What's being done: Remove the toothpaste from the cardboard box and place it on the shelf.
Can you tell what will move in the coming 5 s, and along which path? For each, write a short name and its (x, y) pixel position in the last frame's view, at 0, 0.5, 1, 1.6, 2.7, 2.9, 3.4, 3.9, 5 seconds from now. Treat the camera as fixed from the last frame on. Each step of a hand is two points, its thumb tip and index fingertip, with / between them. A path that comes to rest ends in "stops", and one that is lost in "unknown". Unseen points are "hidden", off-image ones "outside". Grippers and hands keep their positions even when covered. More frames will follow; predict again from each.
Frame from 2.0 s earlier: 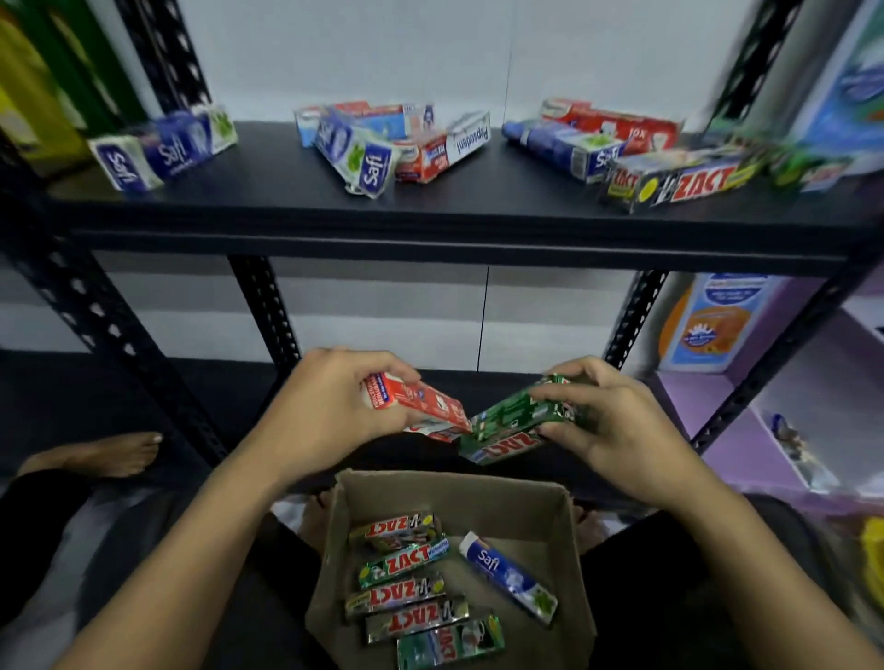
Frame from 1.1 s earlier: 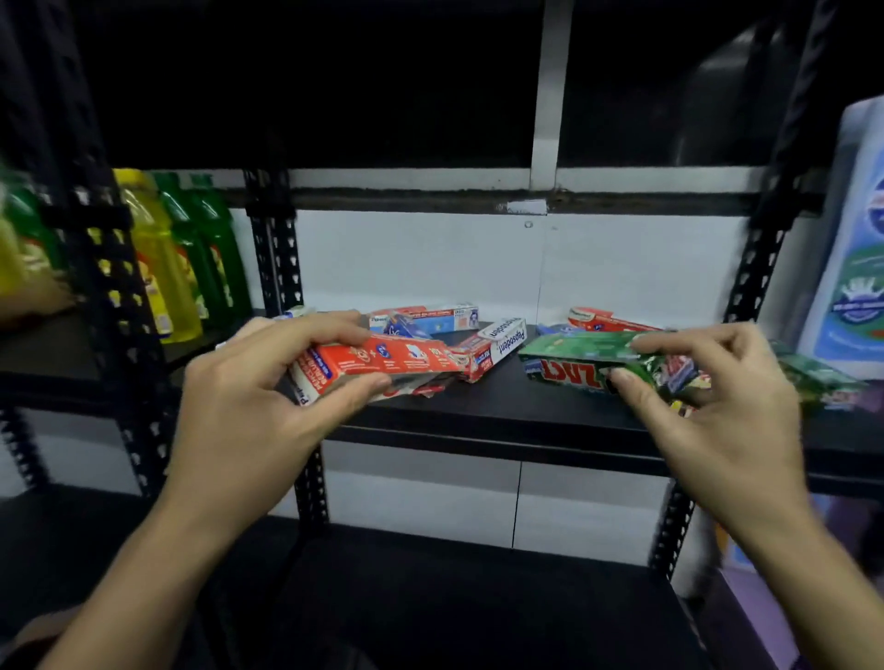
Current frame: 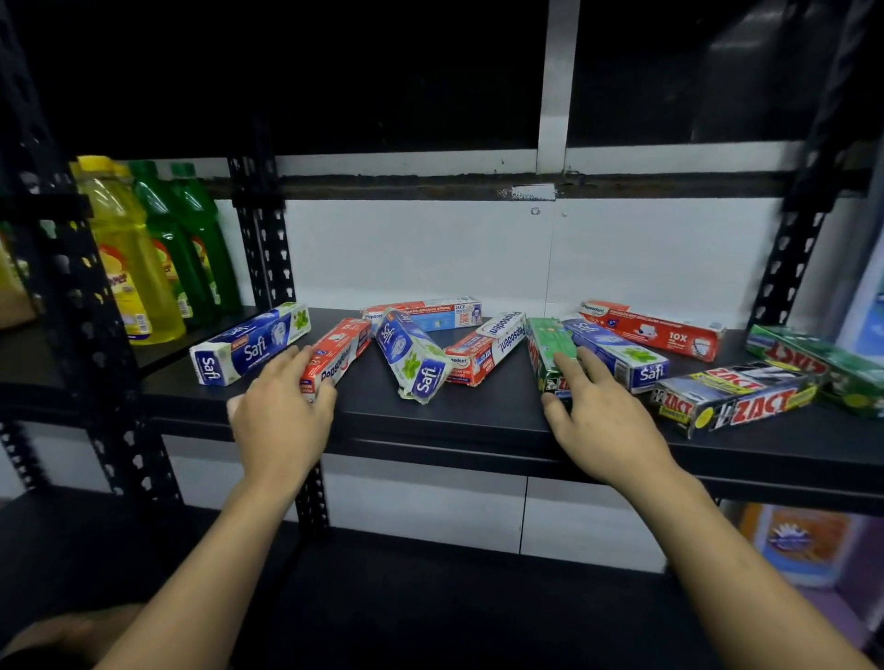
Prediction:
silver Zact toothpaste box: outside outside outside outside outside outside outside outside (317, 536)
silver Zact toothpaste box: outside outside outside outside outside outside outside outside (483, 554)
left hand: (325, 376)/(305, 345) (377, 416)/(364, 377) (452, 655)/(454, 618) outside outside outside outside outside (374, 530)/(349, 404)
right hand: (547, 389)/(560, 347) (540, 432)/(539, 389) outside/(487, 655) outside outside outside outside outside (515, 520)/(501, 439)

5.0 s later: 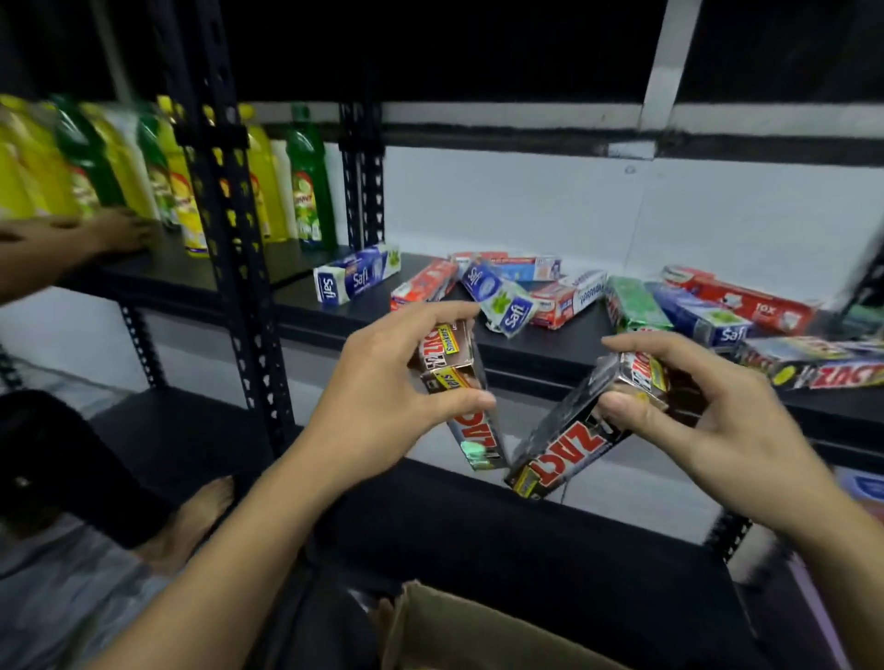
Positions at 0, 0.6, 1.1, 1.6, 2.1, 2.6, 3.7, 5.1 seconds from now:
silver Zact toothpaste box: (463, 394) (403, 227) (390, 226) (452, 212) (485, 226) (479, 238) (475, 247) (475, 247)
silver Zact toothpaste box: (587, 426) (596, 243) (586, 235) (606, 271) (611, 277) stops
left hand: (498, 402)/(483, 308) (421, 253)/(372, 175) (402, 228)/(351, 194) (447, 198)/(406, 182) (477, 208)/(448, 209) (473, 255)/(438, 239) (566, 476)/(556, 441) outside
right hand: (613, 408)/(606, 349) (643, 214)/(671, 172) (623, 209)/(647, 194) (656, 282)/(652, 257) (676, 276)/(654, 267) (673, 283)/(661, 260) (602, 459)/(604, 428) outside

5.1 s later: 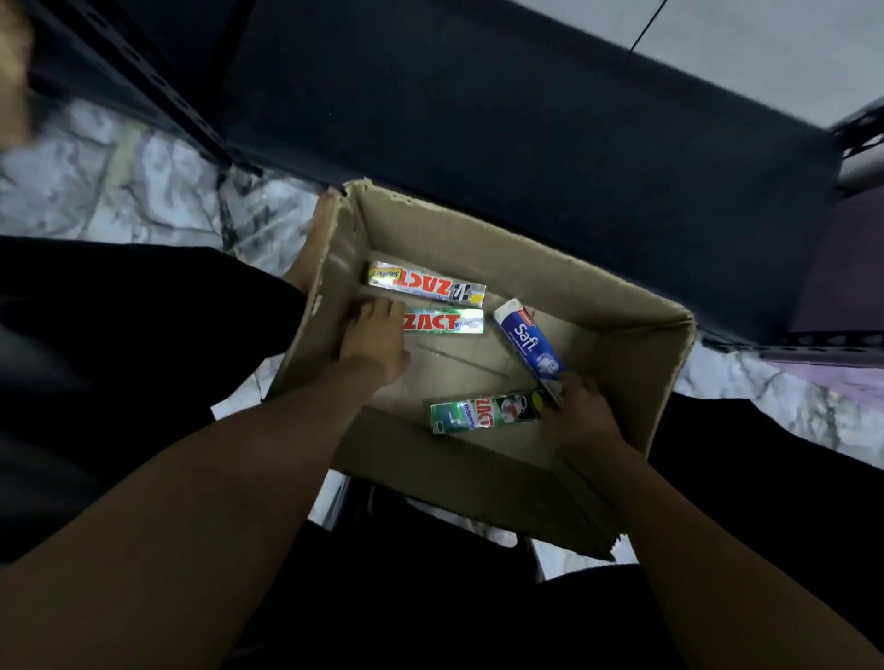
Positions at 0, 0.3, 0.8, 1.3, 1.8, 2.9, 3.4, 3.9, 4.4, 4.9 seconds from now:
green Zact toothpaste box: (435, 321) (440, 342) (442, 350) (445, 355) (431, 331) hidden hidden hidden hidden hidden
blue Safi toothpaste box: (532, 348) (531, 350) (516, 362) (517, 369) (530, 337) hidden hidden hidden hidden hidden
left hand: (405, 353)/(400, 310) (404, 375)/(398, 337) (408, 382)/(399, 358) (424, 396)/(409, 361) (415, 367)/(415, 311) unknown
right hand: (544, 410)/(560, 377) (540, 409)/(564, 374) (521, 422)/(543, 392) (518, 422)/(535, 393) (560, 376)/(562, 339) unknown

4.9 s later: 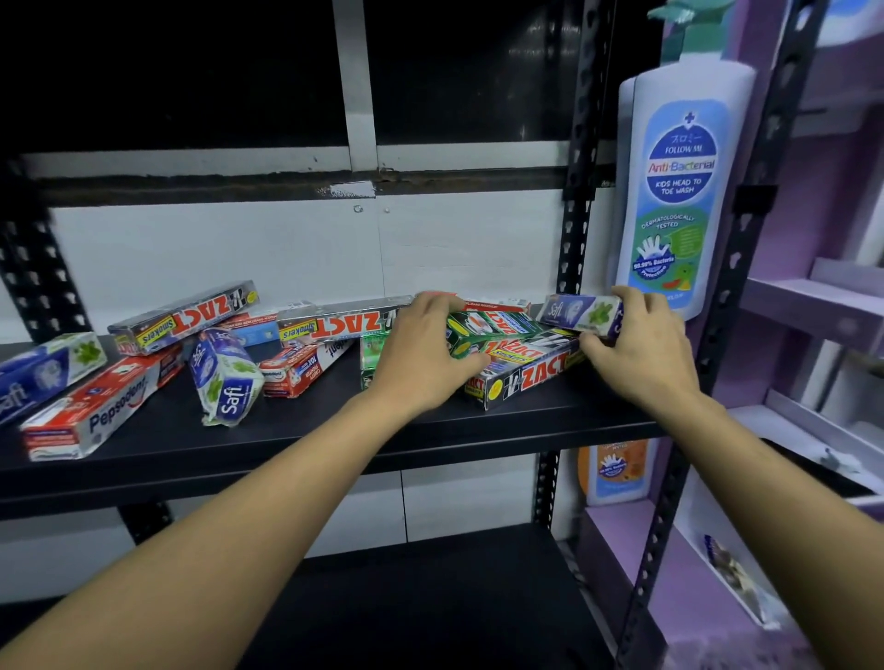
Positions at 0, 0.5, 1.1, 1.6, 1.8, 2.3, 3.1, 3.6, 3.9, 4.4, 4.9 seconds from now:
green Zact toothpaste box: (489, 326) (492, 328) (458, 339) stops
left hand: (488, 353)/(463, 302) (485, 351)/(464, 306) (468, 429)/(451, 375) outside/(311, 669) outside outside outside outside outside outside outside
right hand: (586, 333)/(620, 289) (605, 351)/(644, 301) (505, 417)/(515, 365) outside/(369, 634) outside outside outside outside outside outside outside

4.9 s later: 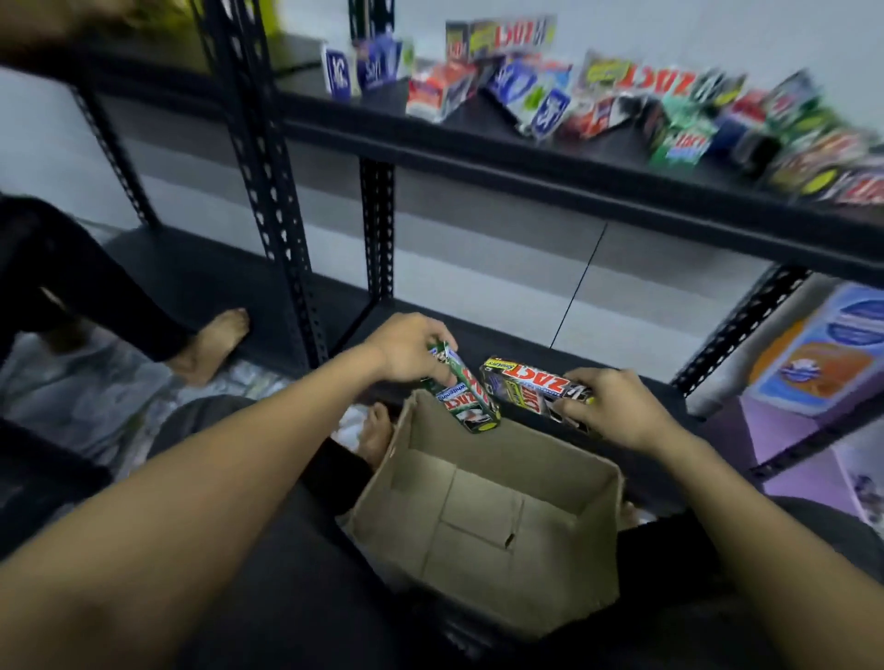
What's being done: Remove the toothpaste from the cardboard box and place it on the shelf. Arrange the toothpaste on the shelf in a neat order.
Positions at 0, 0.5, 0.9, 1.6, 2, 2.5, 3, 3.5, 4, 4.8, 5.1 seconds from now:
green Zact toothpaste box: (460, 388) (493, 150) outside (534, 41) (549, 33) (646, 17) (653, 41) (565, 59) (577, 54) (553, 83) (553, 83)
silver Zact toothpaste box: (536, 390) (625, 108) outside (687, 21) (700, 23) (776, 37) (744, 17) (705, 7) (672, 26) (643, 9) (643, 9)
left hand: (450, 387)/(451, 359) (486, 126)/(490, 60) outside (531, 31)/outside (553, 5)/outside (650, 5)/outside (650, 45)/(645, 12) (585, 30)/(569, 11) (581, 39)/(580, 5) (500, 26)/outside (383, 30)/(373, 13)
right hand: (555, 404)/(560, 389) (656, 120)/(667, 82) outside (692, 31)/(711, 4) (716, 32)/outside (807, 18)/(836, 8) (759, 13)/(772, 4) (732, 0)/outside (684, 15)/(699, 16) (621, 14)/outside (513, 22)/outside

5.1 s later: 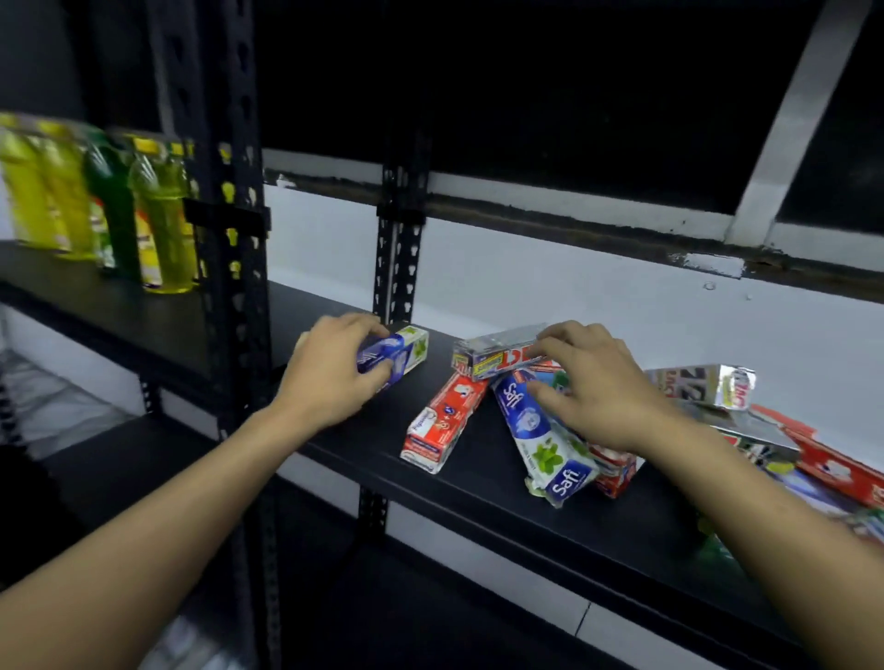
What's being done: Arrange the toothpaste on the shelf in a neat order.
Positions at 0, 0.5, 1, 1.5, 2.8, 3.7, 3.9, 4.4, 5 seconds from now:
silver Zact toothpaste box: (500, 352) (493, 345) (507, 374) (467, 349) stops
blue Safi toothpaste box: (387, 355) (385, 360) (388, 361) (400, 368) (434, 338) (444, 338) stops
left hand: (391, 364)/(384, 339) (375, 357)/(360, 348) (368, 355)/(354, 343) (379, 376)/(358, 363) (400, 331)/(384, 317) (388, 332)/(392, 317) stops
right hand: (528, 377)/(523, 344) (456, 364)/(460, 332) (489, 354)/(490, 353) (416, 366)/(408, 334) (465, 349)/(477, 338) (477, 344)/(498, 344) (478, 342)/(498, 343) stops

